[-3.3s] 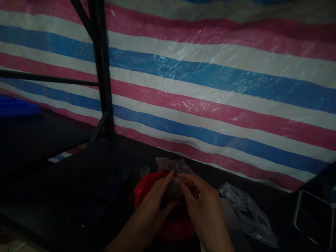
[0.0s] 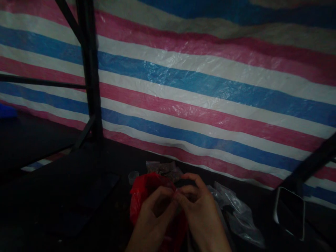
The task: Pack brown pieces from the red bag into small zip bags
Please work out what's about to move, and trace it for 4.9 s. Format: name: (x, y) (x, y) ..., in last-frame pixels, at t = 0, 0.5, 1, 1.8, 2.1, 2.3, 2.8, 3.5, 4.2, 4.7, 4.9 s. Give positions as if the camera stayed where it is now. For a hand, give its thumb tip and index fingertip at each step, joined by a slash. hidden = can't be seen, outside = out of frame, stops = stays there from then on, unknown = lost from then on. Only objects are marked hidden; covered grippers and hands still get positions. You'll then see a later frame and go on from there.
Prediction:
small clear zip bag: (175, 190) (178, 196) (172, 183) (164, 195) (169, 189) (171, 187) (240, 201) hidden hidden hidden hidden
small clear zip bag: hidden hidden hidden (176, 174) (176, 174) (176, 174) (176, 174) (176, 174) (187, 169) (168, 187) (168, 185)
left hand: (180, 197)/(179, 201) (173, 192)/(172, 201) (159, 184)/(160, 185) (164, 202)/(162, 176) (140, 196)/(137, 171) (133, 197)/(133, 176) (144, 202)/(142, 185) unknown
right hand: (172, 190)/(180, 177) (180, 203)/(176, 183) (177, 195)/(168, 181) (161, 205)/(159, 184) (167, 190)/(166, 184) (166, 191)/(166, 186) (245, 206)/(239, 193) (196, 182)/(191, 174) (181, 166)/(186, 161) (164, 192)/(171, 182) (166, 185)/(173, 181)

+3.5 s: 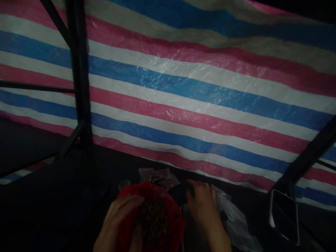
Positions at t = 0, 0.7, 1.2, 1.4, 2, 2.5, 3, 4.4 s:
small clear zip bag: (171, 182) (181, 176) (161, 197) (161, 195) (156, 189) (156, 194) (156, 192) (161, 193)
right hand: (191, 189)/(186, 180) (175, 173)/(180, 167) (156, 203)/(164, 191) (159, 195)/(167, 190) (152, 201)/(148, 205) (155, 204)/(156, 205) (161, 186)/(161, 189) (157, 197)/(161, 184)

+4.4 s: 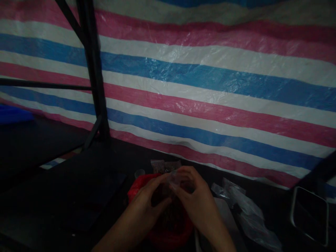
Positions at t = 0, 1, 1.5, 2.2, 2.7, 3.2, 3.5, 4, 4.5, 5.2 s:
small clear zip bag: (173, 182) (177, 186) (245, 177) hidden hidden hidden hidden hidden hidden hidden
small clear zip bag: (173, 166) (173, 166) (173, 166) (173, 166) (170, 166) (167, 176) (168, 177) (171, 179) (165, 177) (174, 182)
left hand: (169, 196)/(172, 174) (168, 196)/(173, 174) (153, 177)/(156, 167) (134, 175)/(140, 172) (150, 189)/(162, 191) (167, 177)/(168, 177) (167, 179)/(166, 183) (168, 177)/(167, 185) (168, 175)/(163, 165) (169, 195)/(163, 167)
right hand: (170, 185)/(173, 174) (178, 185)/(180, 168) (240, 180)/(239, 167) (193, 164)/(192, 159) (173, 158)/(175, 158) (163, 184)/(165, 168) (166, 184)/(169, 169) (180, 174)/(174, 164) (182, 184)/(179, 172) (172, 181)/(175, 163)

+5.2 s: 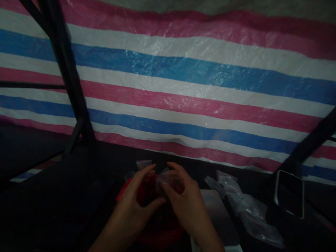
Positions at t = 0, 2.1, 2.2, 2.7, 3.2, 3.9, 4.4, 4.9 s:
red plastic bag of brown pieces: (155, 213) (155, 213) (155, 213) (155, 213) (155, 213) (155, 213) (155, 213) (158, 204)
small clear zip bag: (143, 165) (159, 154) (160, 169) (162, 186) (157, 181) (153, 181) (155, 176) (157, 179)
left hand: (162, 194)/(154, 167) (112, 165)/(116, 178) (121, 165)/(127, 179) (161, 182)/(159, 192) (161, 185)/(155, 197) (157, 171)/(155, 169) (164, 176)/(156, 161) (167, 180)/(160, 165)
right hand: (163, 179)/(166, 161) (160, 155)/(159, 151) (162, 168)/(160, 163) (170, 180)/(162, 178) (165, 183)/(160, 188) (175, 190)/(168, 191) (182, 188)/(176, 181) (190, 182)/(182, 174)

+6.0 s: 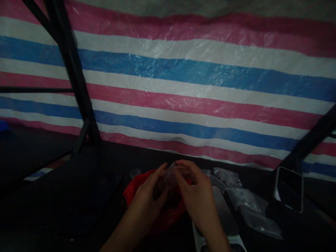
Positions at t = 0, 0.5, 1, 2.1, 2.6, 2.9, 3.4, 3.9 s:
red plastic bag of brown pieces: (156, 200) (156, 200) (156, 200) (161, 200) (160, 200) (160, 193) (149, 203) (159, 198)
small clear zip bag: (169, 176) (170, 174) (163, 170) (246, 168) hidden hidden hidden hidden
left hand: (171, 185)/(168, 164) (168, 181)/(165, 163) (163, 172)/(149, 159) (149, 185)/(150, 169) (145, 189)/(138, 176) (135, 187)/(142, 172) (139, 194)/(152, 196) (142, 210)/(150, 175)
right hand: (176, 170)/(173, 163) (178, 173)/(174, 163) (172, 186)/(169, 168) (252, 170)/(250, 168) (196, 182)/(193, 170) (191, 176)/(181, 169) (161, 184)/(157, 186) (184, 202)/(175, 182)

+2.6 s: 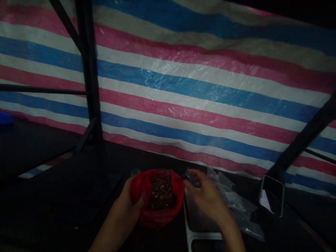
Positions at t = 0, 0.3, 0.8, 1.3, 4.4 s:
red plastic bag of brown pieces: (158, 197) (159, 189) (150, 197) (159, 193) (157, 206)
left hand: (145, 186)/(139, 174) (138, 182)/(145, 170) (141, 188)/(152, 192) (144, 202)/(151, 173) (133, 218)/(154, 187)
right hand: (191, 183)/(188, 172) (187, 177)/(178, 171) (160, 181)/(156, 183) (179, 199)/(172, 182) (178, 231)/(164, 197)

